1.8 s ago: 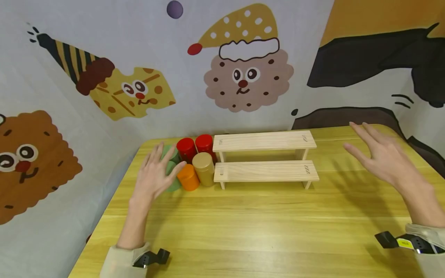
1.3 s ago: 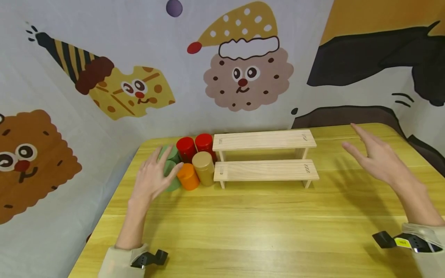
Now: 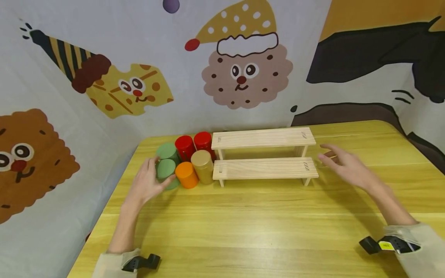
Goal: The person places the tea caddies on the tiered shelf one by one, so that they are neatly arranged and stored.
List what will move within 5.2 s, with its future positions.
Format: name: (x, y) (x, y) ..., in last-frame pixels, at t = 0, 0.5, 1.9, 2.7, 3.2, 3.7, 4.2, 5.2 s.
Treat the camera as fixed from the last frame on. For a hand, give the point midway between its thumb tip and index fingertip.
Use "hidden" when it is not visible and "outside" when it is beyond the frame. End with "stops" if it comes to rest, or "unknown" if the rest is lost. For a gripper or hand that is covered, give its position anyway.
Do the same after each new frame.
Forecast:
green tea caddy: (168, 173) (167, 173) (162, 170) (156, 162) (167, 156) (181, 152) (200, 152) (241, 152)
left hand: (167, 167) (165, 170) (162, 165) (155, 158) (165, 152) (181, 146) (203, 147) (245, 146)
right hand: (323, 151) (313, 157) (311, 162) stops

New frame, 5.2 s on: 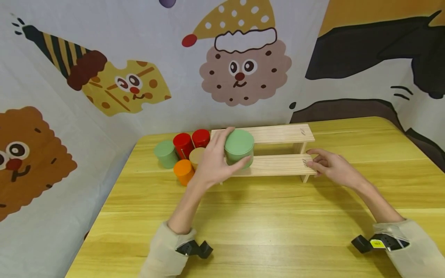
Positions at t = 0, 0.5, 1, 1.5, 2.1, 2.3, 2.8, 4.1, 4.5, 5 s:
green tea caddy: (239, 149) (259, 151) (273, 154) (286, 153) (293, 153) stops
left hand: (244, 144) (264, 148) (277, 149) (290, 150) (298, 149) (299, 149) (299, 150) (264, 140) (241, 142) (216, 141)

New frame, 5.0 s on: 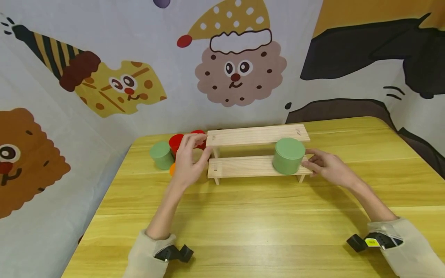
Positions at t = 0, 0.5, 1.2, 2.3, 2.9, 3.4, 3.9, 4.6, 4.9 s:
orange tea caddy: (174, 171) (174, 171) (174, 171) (180, 173) (171, 164) (169, 157) (181, 153) (211, 151) (222, 153)
left hand: (212, 142) (193, 149) (180, 162) (181, 167) (171, 158) (171, 151) (184, 146) (214, 145) (227, 147)

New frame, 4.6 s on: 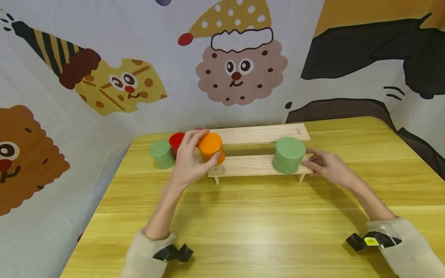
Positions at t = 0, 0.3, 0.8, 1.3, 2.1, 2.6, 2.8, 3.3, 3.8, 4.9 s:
orange tea caddy: (212, 149) (223, 151) (240, 153) (253, 157) (261, 157) stops
left hand: (215, 144) (228, 146) (245, 149) (258, 152) (266, 150) (268, 150) (268, 150) (261, 144) (247, 144) (209, 146)

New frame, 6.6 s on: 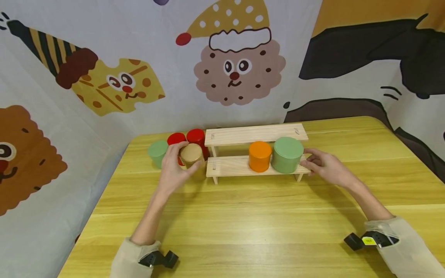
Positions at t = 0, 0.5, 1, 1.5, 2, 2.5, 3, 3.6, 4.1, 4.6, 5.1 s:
gold tea caddy: (193, 161) (196, 155) (209, 154) (221, 155) (230, 153) stops
left hand: (195, 154) (197, 148) (210, 145) (224, 145) (233, 144) (234, 143) (225, 139) (204, 137) (181, 141) (164, 143) (156, 146)

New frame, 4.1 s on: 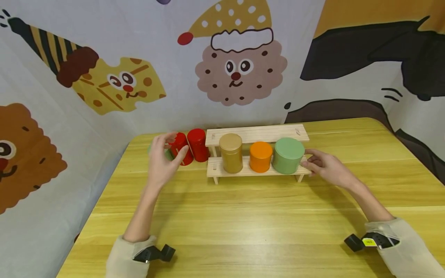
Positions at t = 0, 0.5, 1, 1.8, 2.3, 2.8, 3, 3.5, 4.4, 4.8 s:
green tea caddy: (162, 154) (162, 154) (162, 154) (162, 154) (161, 156) (156, 150) (152, 147) (151, 140) (183, 131) (192, 124)
left hand: (182, 141) (165, 143) (157, 145) (158, 150) (160, 151) (154, 144) (150, 141) (148, 134) (180, 123) (191, 117)

